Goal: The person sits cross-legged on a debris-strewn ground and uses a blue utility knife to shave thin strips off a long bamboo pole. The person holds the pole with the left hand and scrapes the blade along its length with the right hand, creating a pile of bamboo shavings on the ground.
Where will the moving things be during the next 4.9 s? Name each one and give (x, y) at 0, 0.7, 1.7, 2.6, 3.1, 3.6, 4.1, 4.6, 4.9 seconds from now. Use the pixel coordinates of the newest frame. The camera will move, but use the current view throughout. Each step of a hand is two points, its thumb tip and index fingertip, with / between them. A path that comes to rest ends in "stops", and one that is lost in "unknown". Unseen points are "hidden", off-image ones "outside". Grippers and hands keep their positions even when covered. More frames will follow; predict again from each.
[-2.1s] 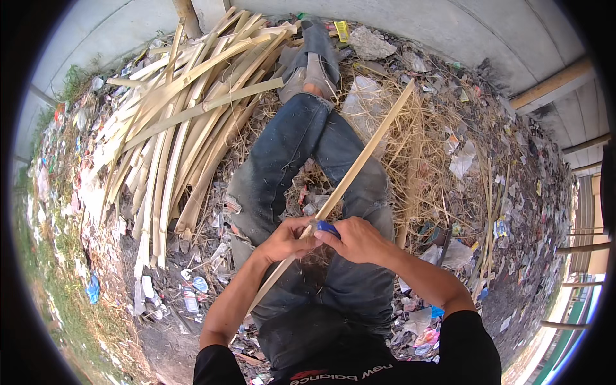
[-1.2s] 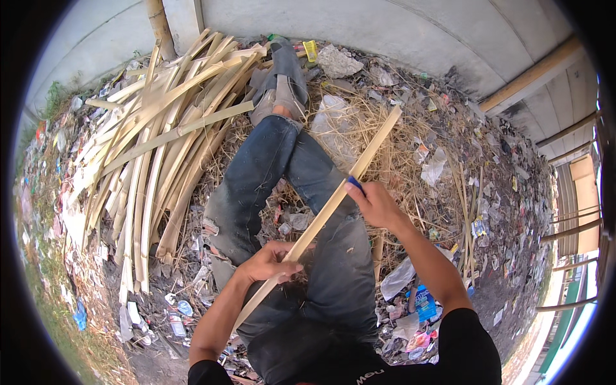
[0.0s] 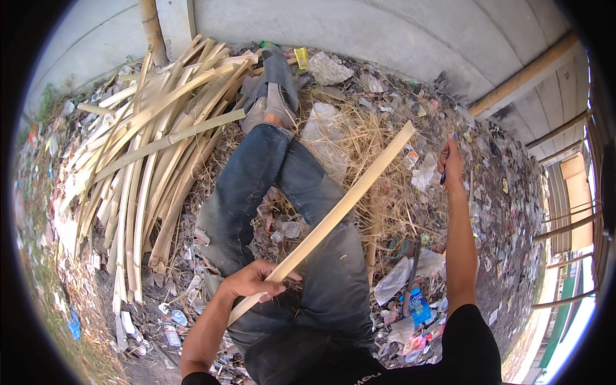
long flat bamboo strip: (322, 229) (316, 227) (330, 259) (333, 257) (336, 258) (340, 257) (342, 254) stops
blue utility knife: (444, 175) (365, 183) (374, 232) (360, 246) (352, 256) (354, 257) (350, 255) (360, 252) (359, 254)
left hand: (283, 291)/(299, 279) (285, 284)/(299, 271) (302, 283)/(297, 289) (303, 282)/(294, 286) (314, 279)/(305, 286) (322, 277)/(313, 285) (328, 272)/(318, 281) (329, 272)/(318, 277) (332, 273)/(321, 276)
right hand: (451, 135)/(439, 150) (344, 184)/(349, 197) (368, 230)/(369, 237) (356, 241)/(356, 250) (347, 251)/(352, 261) (348, 253)/(350, 265) (350, 251)/(353, 270) (354, 250)/(353, 258) (353, 251)/(354, 261)

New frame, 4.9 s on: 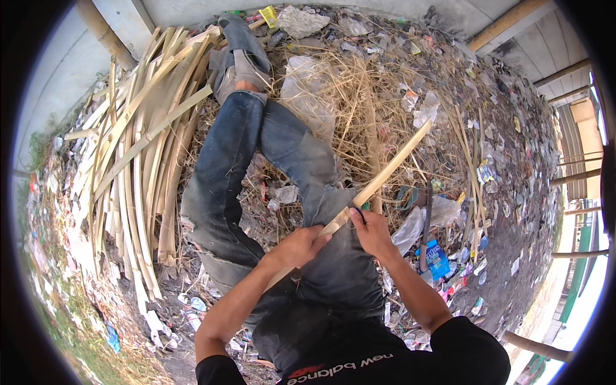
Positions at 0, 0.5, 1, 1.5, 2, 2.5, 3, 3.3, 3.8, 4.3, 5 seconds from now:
blue utility knife: (359, 213) (361, 224) (355, 220) (357, 210) (357, 217) (399, 182) (353, 229) (352, 228) (352, 226) (353, 229) (345, 231)
left hand: (330, 238)/(321, 242) (329, 238)/(322, 245) (329, 245)/(321, 247) (322, 245)/(311, 241) (323, 247)/(313, 250) (324, 242)/(313, 256) (323, 245)/(312, 250) (323, 245)/(311, 249) (323, 245)/(311, 245) (324, 246)/(312, 244) (318, 251)/(303, 252)
right hand: (351, 211)/(356, 221) (353, 209)/(360, 231) (349, 220)/(355, 234) (339, 217)/(355, 223) (341, 224)/(358, 230) (382, 191)/(389, 190) (345, 231)/(359, 236) (344, 229)/(359, 237) (343, 227)/(356, 233) (345, 229)/(352, 235) (336, 233)/(348, 238)

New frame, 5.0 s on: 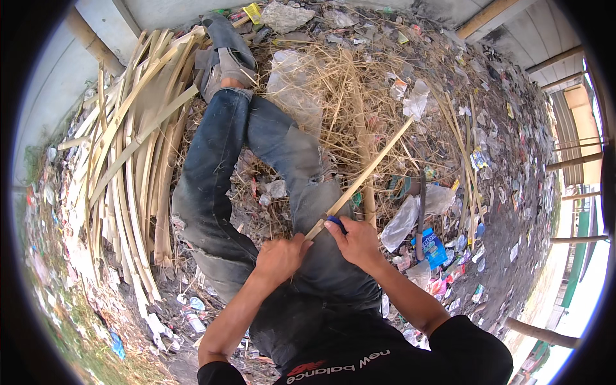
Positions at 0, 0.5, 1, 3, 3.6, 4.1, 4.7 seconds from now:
long flat bamboo strip: (331, 213) (308, 239) (318, 224) (283, 231) (275, 233) stops
blue utility knife: (337, 222) (385, 186) (343, 213) (345, 187) (365, 166) (406, 144) (375, 161)
left hand: (310, 244)/(295, 246) (277, 287)/(265, 290) (299, 251)/(286, 255) (249, 270)/(237, 273) (237, 272)/(226, 276) stops
right hand: (328, 225)/(340, 230) (377, 181)/(380, 193) (339, 210)/(352, 214) (344, 177)/(353, 181) (361, 164)/(366, 171) (395, 139)/(396, 155) (370, 155)/(374, 167)

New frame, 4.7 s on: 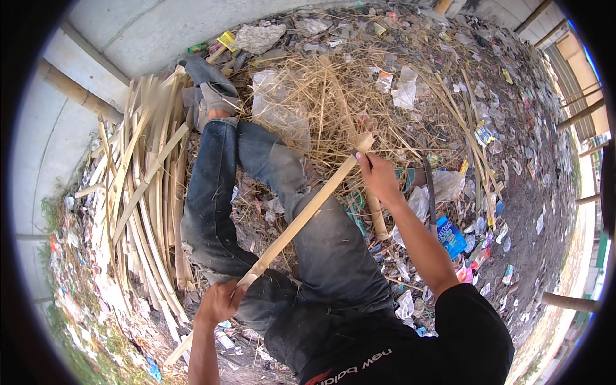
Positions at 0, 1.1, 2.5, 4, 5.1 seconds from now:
long flat bamboo strip: (275, 249) (282, 255) (284, 252) (286, 273) (266, 292)
blue utility knife: (367, 160) (354, 170) (308, 240) (328, 221) (370, 181)
left hand: (244, 287)/(235, 294) (251, 294)/(247, 303) (261, 284)/(254, 294) (287, 290)/(283, 289) (250, 324)/(248, 323)
right hand: (359, 156)/(367, 166) (350, 169)/(352, 175) (307, 240)/(311, 233) (321, 232)/(335, 232) (352, 187)/(370, 184)

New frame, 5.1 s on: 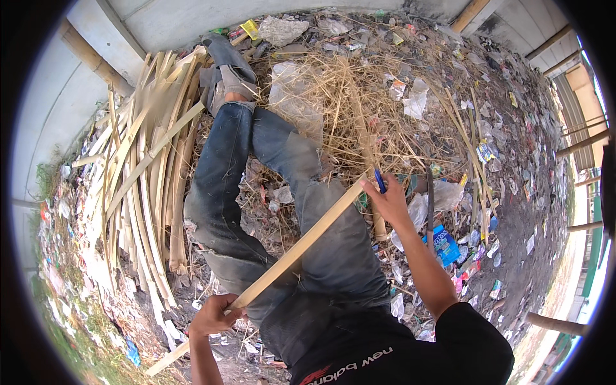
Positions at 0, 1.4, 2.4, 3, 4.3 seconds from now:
long flat bamboo strip: (265, 280) (268, 271) (272, 269) (282, 263) (317, 233)
blue utility knife: (379, 180) (344, 214) (357, 201) (352, 202) (339, 213)
left hand: (245, 311)/(243, 311) (249, 302)/(247, 304) (253, 298)/(249, 299) (272, 286)/(267, 287) (323, 241)/(315, 242)
right hand: (362, 184)/(378, 184) (345, 208)/(355, 217) (356, 201)/(359, 206) (352, 202)/(357, 212) (337, 215)/(343, 221)

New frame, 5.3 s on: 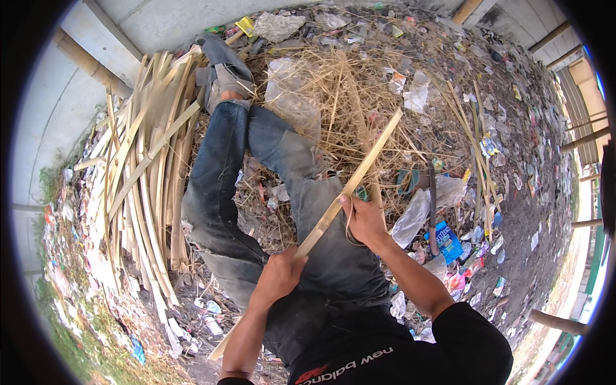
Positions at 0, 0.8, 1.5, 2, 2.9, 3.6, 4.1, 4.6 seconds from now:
long flat bamboo strip: (312, 240) (320, 233) (320, 229) (318, 226) (317, 227) (318, 224) (320, 218) (318, 217)
blue utility knife: (346, 199) (345, 209) (348, 216) (336, 205) (350, 204) (415, 185) (410, 214) (416, 225)
left hand: (303, 259)/(295, 261) (315, 252)/(306, 256) (315, 248)/(304, 254) (305, 249)/(298, 248) (309, 249)/(307, 258) (322, 236)/(306, 212) (316, 238)/(312, 212) (314, 237)/(308, 213)
right hand: (342, 199)/(349, 209) (342, 205)/(349, 223) (343, 202)/(353, 223) (329, 210)/(340, 208) (332, 223)/(348, 221) (402, 198)/(411, 190) (404, 220)/(410, 211) (408, 227)/(414, 227)

